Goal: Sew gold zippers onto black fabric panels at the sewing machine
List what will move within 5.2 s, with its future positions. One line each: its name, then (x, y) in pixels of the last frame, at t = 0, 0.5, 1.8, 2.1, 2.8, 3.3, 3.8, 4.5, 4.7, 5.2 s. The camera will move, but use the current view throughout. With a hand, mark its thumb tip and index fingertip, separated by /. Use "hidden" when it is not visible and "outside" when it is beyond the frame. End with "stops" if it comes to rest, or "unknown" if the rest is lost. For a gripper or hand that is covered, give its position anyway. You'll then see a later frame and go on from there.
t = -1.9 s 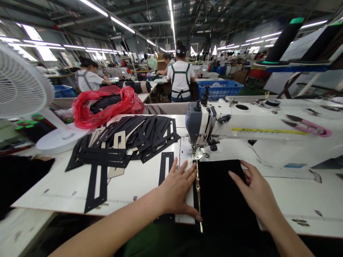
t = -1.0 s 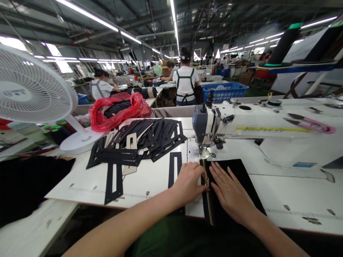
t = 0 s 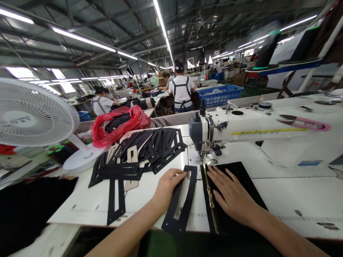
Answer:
black fabric panel with gold zipper: (233, 196) (234, 197) (238, 196) (235, 193) (233, 185) (232, 181) (232, 182) (232, 177) (235, 177) (232, 168)
black slotted zipper frame piece: (182, 198) (210, 203) (207, 196) (208, 193) (210, 188) (210, 186) (211, 188) (210, 181) (210, 180) (209, 172)
left hand: (181, 180)/(189, 174) (202, 183)/(207, 175) (200, 180)/(209, 176) (204, 181)/(209, 175) (206, 171)/(207, 169) (204, 170)/(208, 166) (204, 170)/(207, 168) (203, 169)/(207, 167) (205, 175)/(210, 173) (205, 170)/(208, 169)
right hand: (215, 190)/(206, 173) (215, 188)/(205, 170) (216, 190)/(204, 173) (215, 190)/(204, 175) (214, 181)/(205, 167) (215, 179)/(205, 165) (214, 178)/(205, 164) (215, 173)/(205, 161) (218, 182)/(206, 167) (217, 177)/(205, 164)

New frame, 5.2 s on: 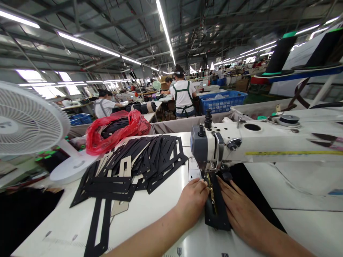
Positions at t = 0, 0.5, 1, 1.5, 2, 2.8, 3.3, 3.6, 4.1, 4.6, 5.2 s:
black fabric panel with gold zipper: (244, 194) (241, 190) (240, 188) (238, 187) (243, 189) (237, 179) (237, 179) (236, 177) (236, 176) stops
black slotted zipper frame piece: (213, 195) (214, 189) (214, 191) (214, 191) (214, 192) (211, 179) (211, 180) (211, 178) stops
left hand: (209, 193)/(212, 192) (205, 192)/(211, 187) (211, 198)/(213, 192) (208, 198)/(213, 193) (210, 208)/(214, 204) (207, 189)/(210, 187) (207, 191)/(210, 190) (207, 186)/(208, 187) stops
right hand: (224, 203)/(209, 185) (218, 193)/(213, 187) (218, 181)/(215, 183) (218, 177)/(217, 179) (230, 212)/(214, 201) (225, 193)/(213, 188) (224, 191)/(214, 190) (222, 186)/(213, 187) (221, 182)/(212, 182) stops

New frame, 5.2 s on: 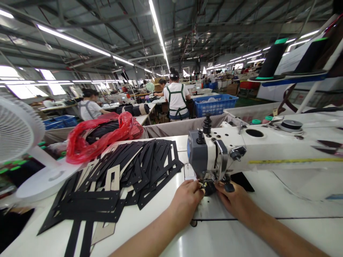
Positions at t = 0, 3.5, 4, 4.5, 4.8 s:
black fabric panel with gold zipper: (236, 181) (252, 230) (255, 222) (252, 221) (248, 219)
black slotted zipper frame piece: (208, 184) (239, 197) (237, 194) (239, 193) (236, 191)
left hand: (205, 194)/(207, 194) outside/(275, 248) outside/(276, 240) (232, 228)/(237, 218) (199, 195)/(204, 193)

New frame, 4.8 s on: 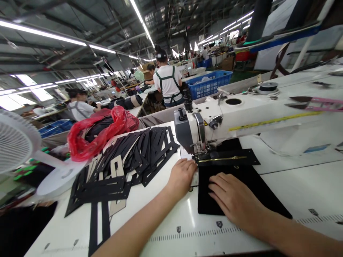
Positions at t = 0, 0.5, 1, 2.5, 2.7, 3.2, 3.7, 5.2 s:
black fabric panel with gold zipper: (235, 178) (235, 175) (233, 174) (235, 170) (236, 168) (229, 183) (220, 191) (230, 189)
black slotted zipper frame piece: (225, 158) (224, 154) (224, 154) (223, 151) (224, 150) (218, 178) (221, 176) (208, 159)
left hand: (194, 167)/(198, 165) (197, 169)/(200, 167) (197, 167)/(200, 166) (196, 162)/(198, 164) (196, 162)/(198, 164) (195, 175)/(198, 172) (209, 192)/(214, 184) (204, 167)/(205, 168)
right hand: (213, 184)/(210, 186) (207, 173)/(204, 172) (205, 170)/(201, 160) (205, 165)/(199, 158) (205, 164)/(199, 158) unknown

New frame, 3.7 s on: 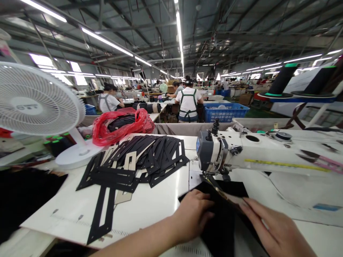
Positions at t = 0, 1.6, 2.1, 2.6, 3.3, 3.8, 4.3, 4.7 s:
black fabric panel with gold zipper: (225, 214) (235, 215) (249, 208) (250, 212) (248, 212) (237, 215) (239, 222) (239, 223)
black slotted zipper frame piece: (228, 200) (218, 180) (218, 199) (220, 200) (224, 188) (213, 214) (211, 217) (211, 218)
left hand: (212, 214)/(218, 207) (213, 187)/(213, 189) (211, 206)/(215, 194) (209, 193)/(209, 191) (214, 188)/(215, 189) (204, 203)/(207, 200) (202, 199)/(205, 198) (203, 200)/(206, 195)
right hand: (246, 210)/(233, 202) (193, 211)/(186, 204) unknown

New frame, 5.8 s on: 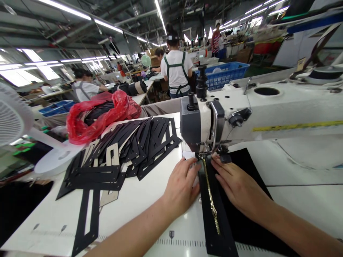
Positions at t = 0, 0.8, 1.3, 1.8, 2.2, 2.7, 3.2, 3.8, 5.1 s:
black fabric panel with gold zipper: (247, 198) (245, 198) (244, 187) (246, 189) (242, 185) (242, 184) (242, 192) (236, 177) (246, 194)
black slotted zipper frame piece: (213, 201) (216, 199) (214, 189) (213, 189) (215, 190) (214, 187) (212, 192) (211, 178) (211, 192)
left hand: (198, 179)/(203, 167) (201, 180)/(207, 176) (198, 175)/(207, 170) (201, 190)/(208, 183) (205, 182)/(208, 178) (204, 186)/(210, 180) (207, 215)/(213, 204) (214, 198)/(204, 191) (214, 223)/(214, 202)
right hand: (220, 174)/(210, 163) (219, 174)/(210, 162) (219, 168)/(210, 158) (222, 203)/(213, 185) (215, 186)/(208, 178) (219, 186)/(213, 184) (229, 236)/(216, 217) (221, 181)/(219, 192) (234, 245)/(216, 227)

